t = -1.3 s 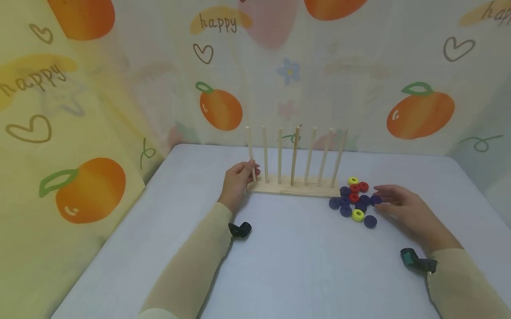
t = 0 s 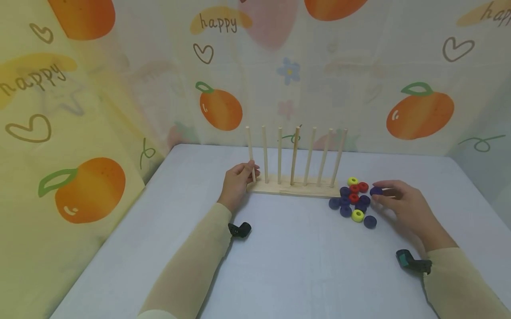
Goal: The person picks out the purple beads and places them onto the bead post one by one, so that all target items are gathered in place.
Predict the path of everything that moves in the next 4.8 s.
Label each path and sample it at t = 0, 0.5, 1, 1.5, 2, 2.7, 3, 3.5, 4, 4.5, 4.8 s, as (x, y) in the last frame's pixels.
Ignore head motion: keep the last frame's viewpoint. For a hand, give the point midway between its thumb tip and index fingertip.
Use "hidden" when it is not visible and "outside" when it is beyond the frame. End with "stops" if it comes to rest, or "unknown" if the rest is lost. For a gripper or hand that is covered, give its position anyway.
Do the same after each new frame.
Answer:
purple bead: (376, 191) (372, 185) (364, 182) (352, 176) (328, 154) (307, 133) (302, 129) (298, 128) (298, 128) (297, 133) (292, 182)
right hand: (366, 191) (362, 185) (354, 183) (342, 177) (320, 155) (297, 135) (292, 131) (290, 130) stops

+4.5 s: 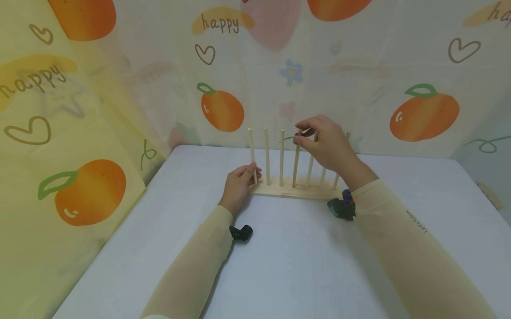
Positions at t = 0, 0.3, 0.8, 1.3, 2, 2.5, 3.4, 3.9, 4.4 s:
purple bead: (299, 135) (294, 185) stops
right hand: (291, 134) (291, 134) (295, 128) (308, 119) (340, 121) (351, 142) (364, 177) (361, 187) (356, 197)

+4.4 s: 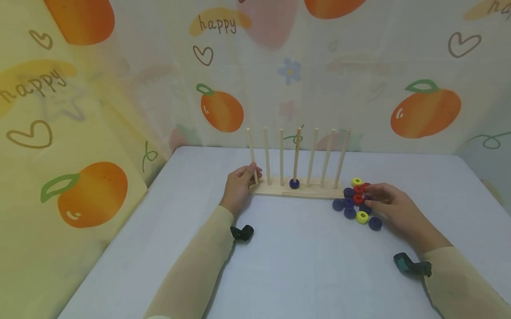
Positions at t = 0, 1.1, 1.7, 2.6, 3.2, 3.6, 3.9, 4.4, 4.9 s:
purple bead: (369, 200) (370, 200) (370, 197) (369, 187) (369, 180) (361, 176) (350, 171) (332, 161) (319, 148)
right hand: (357, 195) (360, 201) (360, 196) (359, 189) (358, 181) (349, 176) (340, 173) (324, 163) (312, 150)

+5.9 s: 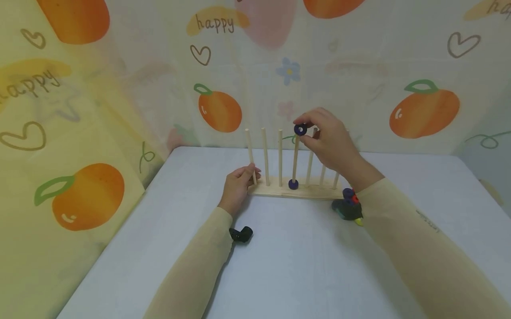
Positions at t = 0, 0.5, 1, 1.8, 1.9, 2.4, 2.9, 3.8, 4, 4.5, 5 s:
purple bead: (300, 129) (299, 128) (299, 130) (294, 179) stops
right hand: (293, 131) (290, 130) (290, 131) (289, 134) (289, 134) (295, 125) (310, 116) (335, 126) (339, 130) (354, 141) (361, 160)

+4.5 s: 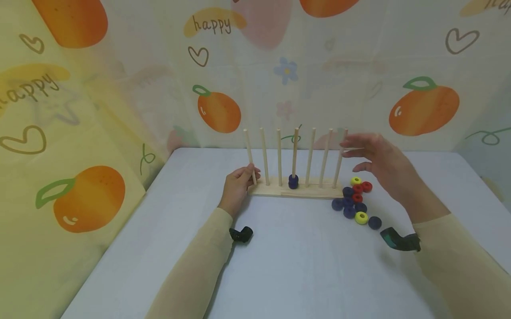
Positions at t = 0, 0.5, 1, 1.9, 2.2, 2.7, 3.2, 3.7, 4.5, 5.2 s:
purple bead: (375, 222) (375, 222) (375, 222) (375, 222) (375, 218) (375, 215) (376, 211) (376, 209) (370, 206) (365, 205)
right hand: (351, 139) (359, 159) (366, 174) (361, 207) (362, 214) (363, 216) (363, 211) (362, 209) (358, 207) (354, 207)

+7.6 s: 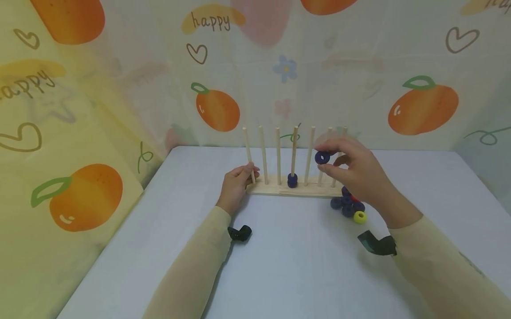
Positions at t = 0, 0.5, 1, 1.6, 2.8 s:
purple bead: (323, 158) (317, 146) (305, 135) (298, 126) (295, 130)
right hand: (312, 158) (307, 147) (296, 137) (289, 130) (287, 131)

